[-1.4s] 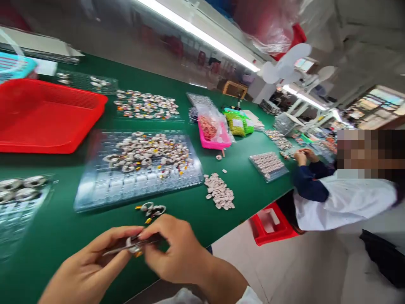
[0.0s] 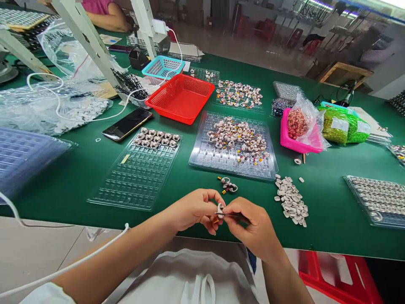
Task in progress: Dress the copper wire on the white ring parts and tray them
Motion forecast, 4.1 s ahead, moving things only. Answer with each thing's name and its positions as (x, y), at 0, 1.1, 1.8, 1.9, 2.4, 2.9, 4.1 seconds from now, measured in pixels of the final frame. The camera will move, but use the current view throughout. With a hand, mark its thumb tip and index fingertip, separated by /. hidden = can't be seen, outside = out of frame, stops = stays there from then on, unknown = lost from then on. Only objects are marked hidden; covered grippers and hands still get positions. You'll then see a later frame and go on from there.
white ring part with wiring: (220, 211) (227, 203) (223, 201) (224, 201) (224, 202) (223, 204) (225, 209)
metal tweezers: (232, 215) (236, 204) (229, 197) (229, 197) (232, 202) (234, 212) (219, 229)
left hand: (229, 213)/(223, 209) (229, 209)/(230, 203) (214, 204)/(223, 205) (214, 204)/(223, 205) (217, 205)/(225, 205) (221, 210)/(225, 206) (226, 212)/(228, 210)
right hand: (227, 217)/(222, 216) (228, 207)/(229, 212) (225, 203)/(224, 208) (224, 203)/(224, 208) (224, 203)/(222, 209) (228, 212)/(222, 211) (231, 222)/(220, 216)

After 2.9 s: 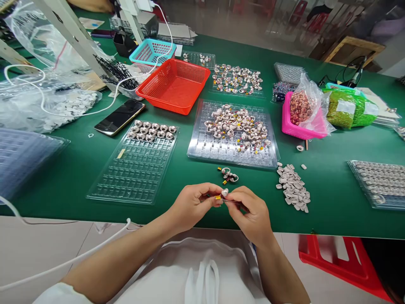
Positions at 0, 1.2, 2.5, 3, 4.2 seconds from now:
metal tweezers: (235, 202) (220, 219) (271, 224) (265, 221) (260, 206)
right hand: (229, 202)/(223, 201) (232, 211)/(220, 206) (253, 219)/(255, 210) (241, 214)/(246, 206) (243, 203)/(235, 201)

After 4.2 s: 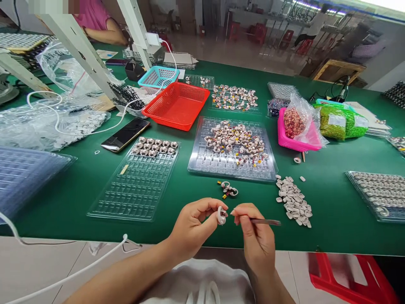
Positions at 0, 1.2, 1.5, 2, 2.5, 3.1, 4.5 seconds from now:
white ring part with wiring: (221, 215) (227, 221) (226, 223) (223, 214) (223, 214) (223, 217) (220, 208)
metal tweezers: (259, 221) (249, 213) (250, 216) (241, 203) (241, 203) (241, 205) (262, 226)
left hand: (225, 213)/(228, 213) (226, 219)/(237, 214) (224, 220)/(237, 216) (228, 214)/(230, 206) (229, 214)/(231, 205) (226, 218)/(231, 210) (226, 210)/(225, 204)
right hand: (243, 219)/(235, 216) (228, 217)/(234, 219) (227, 219)/(234, 221) (223, 212)/(229, 213) (223, 211)/(230, 212) (224, 216)/(231, 215) (260, 230)/(255, 220)

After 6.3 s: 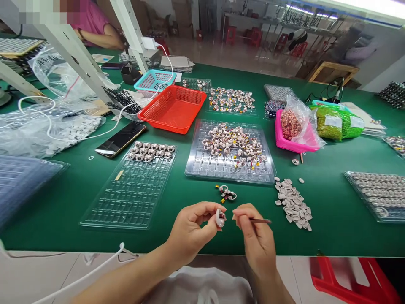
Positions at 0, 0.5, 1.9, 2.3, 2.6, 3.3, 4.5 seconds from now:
white ring part with wiring: (220, 218) (223, 218) (222, 224) (222, 222) (217, 213) (222, 216) (222, 226)
metal tweezers: (254, 220) (246, 217) (246, 217) (243, 214) (251, 214) (248, 217) (244, 220)
left hand: (222, 219)/(226, 217) (224, 218)/(231, 211) (224, 223)/(231, 221) (225, 221)/(230, 214) (225, 212)/(227, 209) (225, 215)/(226, 207) (223, 225)/(228, 220)
right hand: (243, 219)/(234, 219) (225, 215)/(227, 218) (223, 221)/(231, 223) (225, 222)/(228, 222) (237, 216)/(229, 217) (228, 221)/(228, 224) (225, 231)/(228, 225)

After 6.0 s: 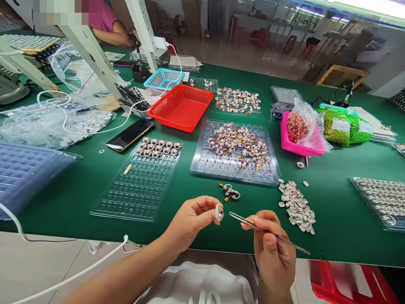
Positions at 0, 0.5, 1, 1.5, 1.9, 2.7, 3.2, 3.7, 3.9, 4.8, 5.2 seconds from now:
white ring part with wiring: (219, 212) (219, 212) (220, 212) (220, 213) (221, 218) (227, 214) (230, 209) (223, 204) (220, 201) (219, 206) (221, 217)
metal tweezers: (269, 233) (260, 237) (262, 231) (261, 229) (261, 222) (305, 243) (280, 204) (248, 224) (241, 218) (253, 221) (252, 220)
small white cover cap: hidden hidden hidden hidden hidden hidden hidden (234, 207) (233, 209) (230, 218) (231, 218)
left hand: (223, 214)/(221, 213) (224, 212)/(222, 211) (225, 211)/(223, 210) (225, 211)/(222, 210) (225, 217)/(223, 215) (230, 217)/(227, 216) (234, 210)/(233, 211) (229, 204)/(232, 205) (225, 200)/(227, 201) (223, 204)/(227, 204) (228, 214)/(226, 216)
right hand: (267, 236)/(257, 225) (250, 237)/(249, 228) (255, 231)/(253, 222) (253, 229)/(251, 222) (255, 221)/(249, 218) (291, 239)/(280, 228) (283, 205)/(277, 204) (236, 214)/(234, 206) (235, 211)/(231, 205) (233, 221)/(231, 216) (234, 221)/(233, 218)

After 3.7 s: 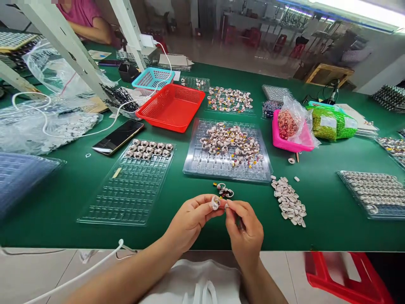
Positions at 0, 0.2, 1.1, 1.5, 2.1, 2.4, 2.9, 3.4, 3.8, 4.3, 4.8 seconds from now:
white ring part with wiring: (215, 203) (212, 200) (211, 205) (213, 216) (215, 220) (215, 220) (216, 219) (218, 220) (220, 222) (221, 220) (223, 219)
metal tweezers: (240, 221) (233, 216) (245, 218) (244, 217) (242, 218) (242, 217) (242, 221) (244, 213) (244, 222) (246, 225) (248, 221)
small white cover cap: (227, 205) (226, 207) (222, 216) (223, 216) (219, 219) (218, 218) (218, 215) (220, 216) (221, 217) (222, 215) (224, 214)
left hand: (221, 202)/(224, 203) (216, 199)/(219, 200) (215, 203)/(219, 203) (220, 213)/(218, 215) (211, 216)/(220, 213) (211, 216)/(221, 213) (213, 216)/(223, 210) (214, 219)/(227, 210) (214, 219)/(228, 211) (216, 219)/(230, 209) (218, 217)/(231, 210)
right hand: (229, 212)/(226, 204) (228, 209)/(223, 203) (226, 219)/(223, 215) (226, 219)/(225, 216) (222, 220)/(221, 217) (220, 221)/(221, 216) (220, 222)/(223, 218) (220, 220)/(222, 215) (222, 222)/(224, 220) (224, 221)/(223, 221) (228, 220)/(226, 219)

